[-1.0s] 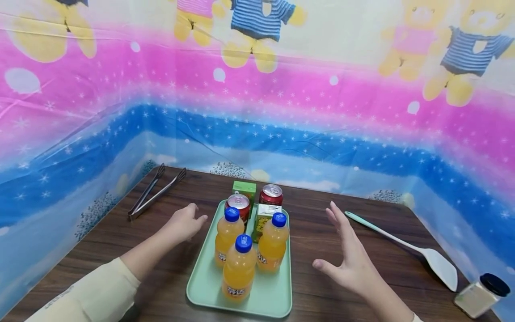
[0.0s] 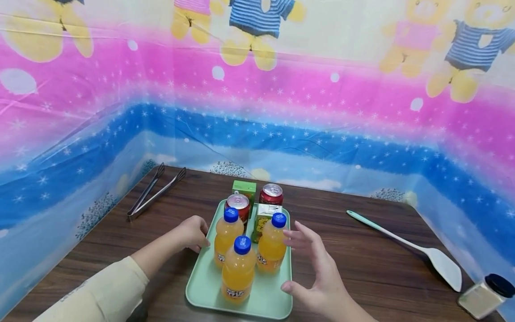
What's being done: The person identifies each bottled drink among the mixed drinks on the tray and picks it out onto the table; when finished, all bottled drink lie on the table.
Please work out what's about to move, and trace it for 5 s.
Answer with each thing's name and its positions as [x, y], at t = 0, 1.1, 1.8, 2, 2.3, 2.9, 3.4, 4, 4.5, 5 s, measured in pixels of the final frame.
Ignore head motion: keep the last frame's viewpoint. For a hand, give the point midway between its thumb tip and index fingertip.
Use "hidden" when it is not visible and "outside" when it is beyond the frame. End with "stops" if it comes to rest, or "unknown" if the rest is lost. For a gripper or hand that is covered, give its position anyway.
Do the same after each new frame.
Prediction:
orange soda bottle with blue cap: [239, 272] [239, 272] [239, 272] [239, 271] [239, 271] [246, 269] [257, 274] [278, 276] [298, 269] [313, 251]
right hand: [282, 246] [240, 254] [233, 255] [233, 255] [233, 254] [240, 252] [251, 257] [273, 258] [293, 252] [308, 234]

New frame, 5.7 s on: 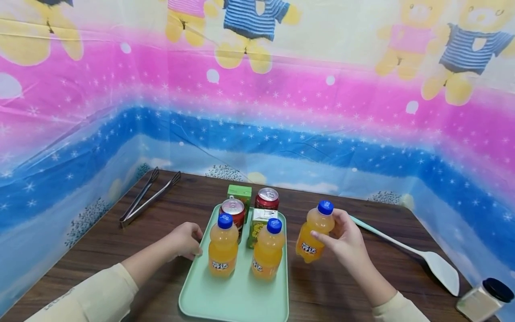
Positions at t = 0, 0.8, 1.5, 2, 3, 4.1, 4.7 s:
orange soda bottle with blue cap: [315, 233] [314, 217] [312, 212] stops
right hand: [311, 219] [311, 204] [309, 198] [309, 200] [311, 197] [307, 187] [288, 205]

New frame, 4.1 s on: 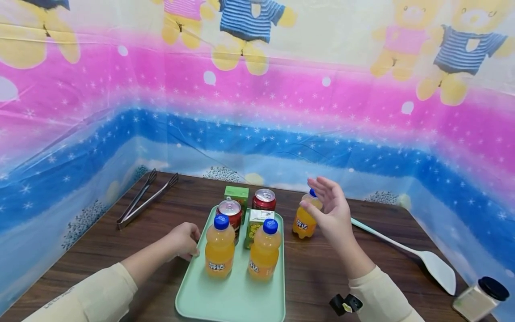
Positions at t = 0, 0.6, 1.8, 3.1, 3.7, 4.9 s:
orange soda bottle with blue cap: [265, 250] [265, 250] [265, 250] [264, 250] [268, 244] [292, 242]
right hand: [303, 188] [284, 205] [260, 232] [260, 233] [265, 228] [288, 225]

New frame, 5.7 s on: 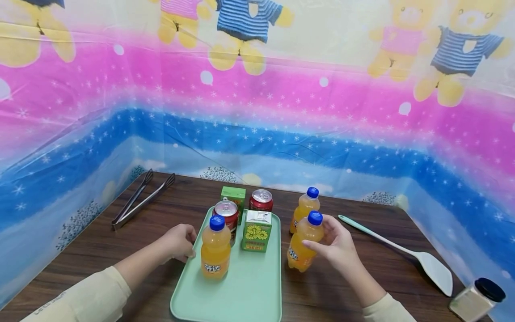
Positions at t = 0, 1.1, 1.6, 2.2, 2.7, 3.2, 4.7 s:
right hand: [300, 226] [303, 226] [303, 227] [308, 225] [320, 213] [314, 213] [264, 233]

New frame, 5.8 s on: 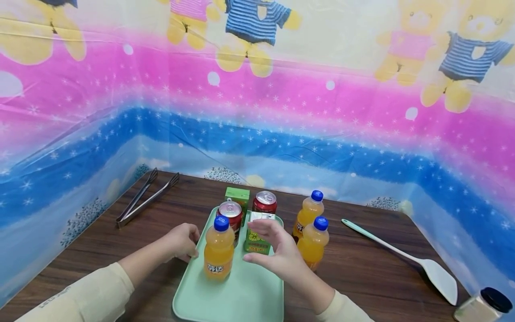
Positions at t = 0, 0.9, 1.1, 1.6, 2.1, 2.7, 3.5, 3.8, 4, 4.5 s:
orange soda bottle with blue cap: [219, 249] [219, 249] [219, 249] [219, 249] [218, 248] [219, 248] [229, 251] [233, 253] [237, 256] [248, 261]
right hand: [245, 233] [226, 233] [224, 233] [217, 231] [216, 232] [217, 232] [226, 233] [231, 235] [234, 237] [247, 242]

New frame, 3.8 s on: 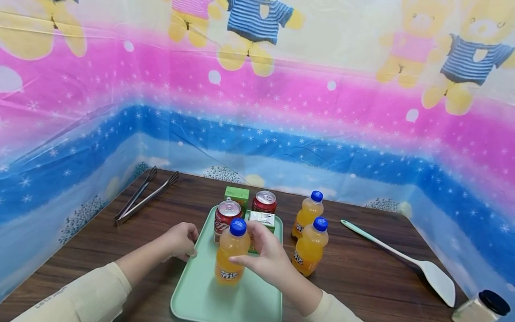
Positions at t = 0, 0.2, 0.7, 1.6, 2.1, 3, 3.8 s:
orange soda bottle with blue cap: [233, 253] [236, 256] [248, 261] [272, 266] [288, 271] [308, 277] [312, 285]
right hand: [230, 234] [233, 237] [247, 242] [270, 248] [287, 252] [307, 259] [310, 264]

